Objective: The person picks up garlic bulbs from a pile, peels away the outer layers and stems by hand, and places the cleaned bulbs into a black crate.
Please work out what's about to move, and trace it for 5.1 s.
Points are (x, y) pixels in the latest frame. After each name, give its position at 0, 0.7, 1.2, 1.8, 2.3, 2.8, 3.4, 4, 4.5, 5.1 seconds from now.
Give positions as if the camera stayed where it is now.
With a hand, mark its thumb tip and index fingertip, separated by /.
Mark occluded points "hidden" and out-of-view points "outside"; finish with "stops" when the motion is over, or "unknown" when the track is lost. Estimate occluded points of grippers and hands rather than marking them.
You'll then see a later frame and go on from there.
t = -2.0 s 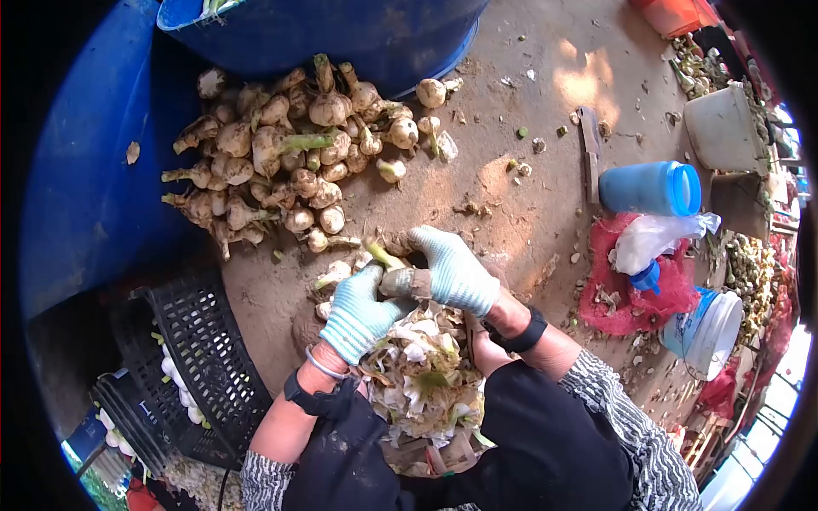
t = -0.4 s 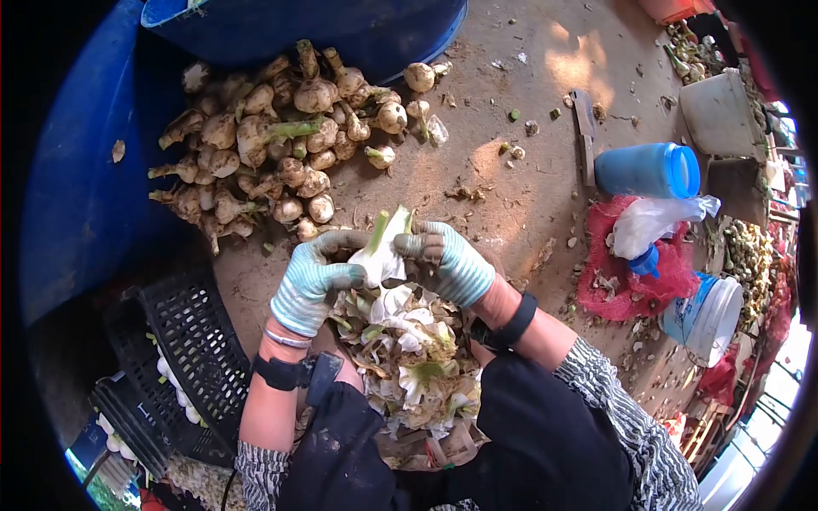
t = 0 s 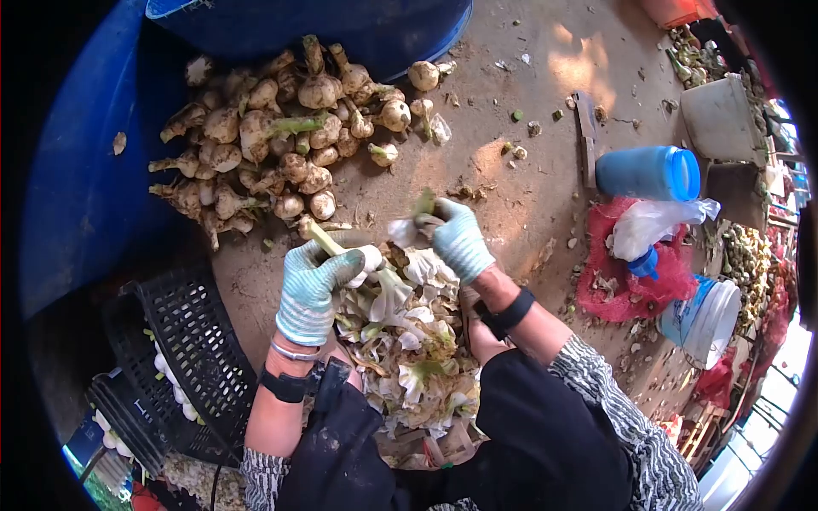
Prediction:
garlic bulb with slim green stem: (362, 261) (344, 268) (345, 271) (305, 243) (326, 244) (326, 245) (336, 256) hidden hidden hidden
large garlic bulb with thick stem: (423, 75) (423, 75) (423, 75) (423, 75) (423, 75) (423, 75) (412, 82) (364, 167) (364, 269) (359, 273)
left hand: (359, 252)/(365, 239) (330, 254)/(334, 247) (338, 254)/(337, 238) (266, 219)/(301, 216) (299, 211)/(324, 221) (303, 213)/(331, 222) (327, 224)/(351, 236) (332, 121)/(325, 111) (384, 285)/(347, 232) (379, 300)/(350, 241)
right hand: (414, 228)/(408, 219) (357, 268)/(358, 270) (362, 284)/(356, 266) (383, 276)/(382, 268) (352, 250)/(349, 252) (393, 199)/(395, 184) (421, 109)/(414, 80) (383, 206)/(374, 149) (361, 252)/(361, 247) (380, 260)/(375, 256)

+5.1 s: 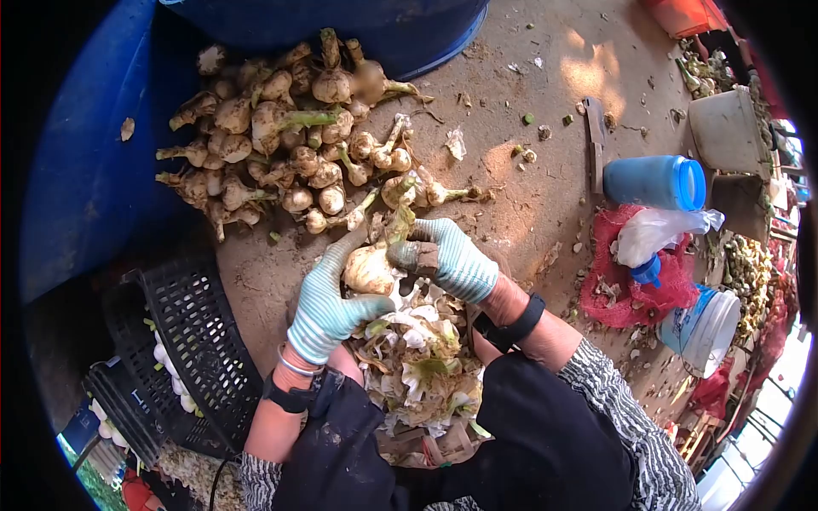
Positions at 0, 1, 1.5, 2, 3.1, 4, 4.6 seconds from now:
large garlic bulb with thick stem: (371, 270) (351, 251) (336, 268) (301, 269) hidden hidden hidden
round garlic bulb with short stem: hidden hidden hidden hidden (325, 262) (303, 249) (302, 248)
left hand: (389, 297)/(361, 236) (334, 257)/(327, 231) (310, 266)/(329, 240) (275, 243)/(300, 242) (235, 269)/(264, 262) (312, 263)/(299, 252) (323, 256)/(298, 233)
right hand: (392, 257)/(387, 253) (384, 256)/(375, 246) (400, 274)/(382, 256) (422, 260)/(417, 256) (479, 386)/(480, 379) (479, 428)/(478, 413) (491, 401)/(495, 397)

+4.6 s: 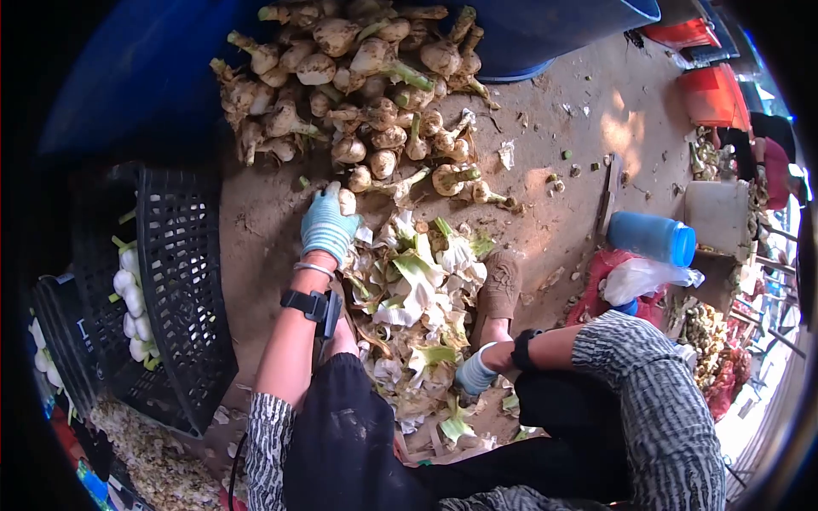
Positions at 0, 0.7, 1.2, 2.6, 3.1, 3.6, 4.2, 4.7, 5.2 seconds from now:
round garlic bulb with short stem: (344, 201) (332, 218) (278, 237) (294, 256) (304, 260) (305, 253) hidden hidden (295, 234)
left hand: (356, 217)/(335, 186) (341, 221)/(346, 193) (290, 227)/(300, 215) (283, 237)/(306, 213) (334, 250)/(324, 225) (330, 240)/(320, 209) (304, 242)/(309, 216) (304, 253)/(313, 216) (313, 242)/(301, 207)
right hand: (479, 401)/(479, 399) (490, 421)/(501, 406) (492, 416)/(501, 409) (349, 271)/(361, 260) (324, 198)/(323, 210) (324, 207)/(327, 216) (313, 201)/(319, 218) (321, 199)/(324, 217) (331, 203)/(328, 193)

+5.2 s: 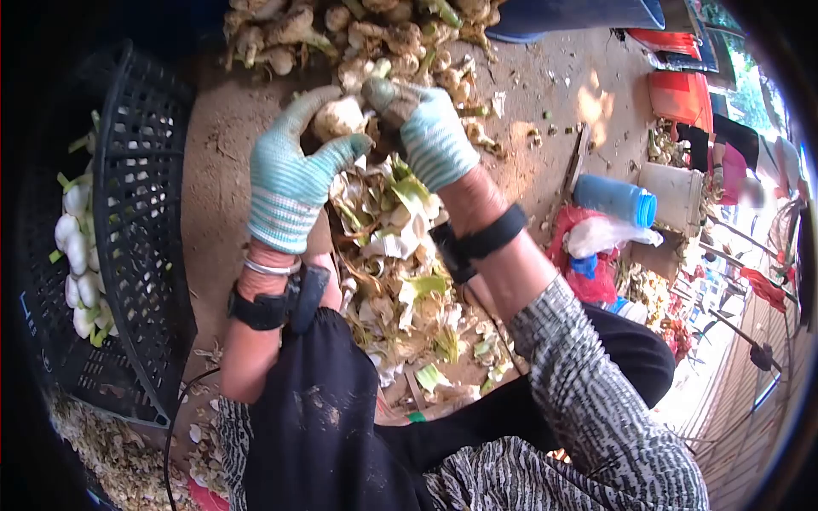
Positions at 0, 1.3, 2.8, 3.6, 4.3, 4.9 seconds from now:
round garlic bulb with short stem: (340, 120) (338, 143) (293, 157) (309, 186) (319, 222) (322, 225)
left hand: (361, 133)/(339, 99) (339, 135)/(334, 130) (253, 130)/(276, 131) (336, 185)/(325, 172) (345, 179)/(349, 175) (354, 186)/(346, 180)
right hand: (373, 101)/(362, 94) (374, 145)/(362, 145) (350, 164)/(352, 154) (349, 203)/(352, 186) (365, 176)/(361, 168) (370, 163)/(363, 155)

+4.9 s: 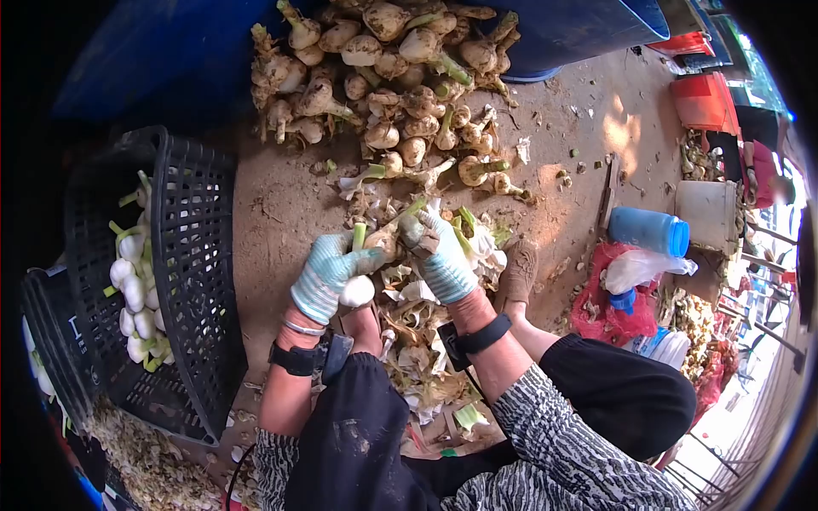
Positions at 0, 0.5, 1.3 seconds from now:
round garlic bulb with short stem: (357, 290) (345, 286) (361, 269)
small garlic bulb with green stem: (381, 244) (359, 244) (370, 218)
left hand: (381, 256)/(376, 248) (368, 249)/(360, 242) (391, 228)/(378, 210)
right hand: (395, 235)/(390, 225) (371, 225)/(368, 224) (383, 195)/(381, 204)

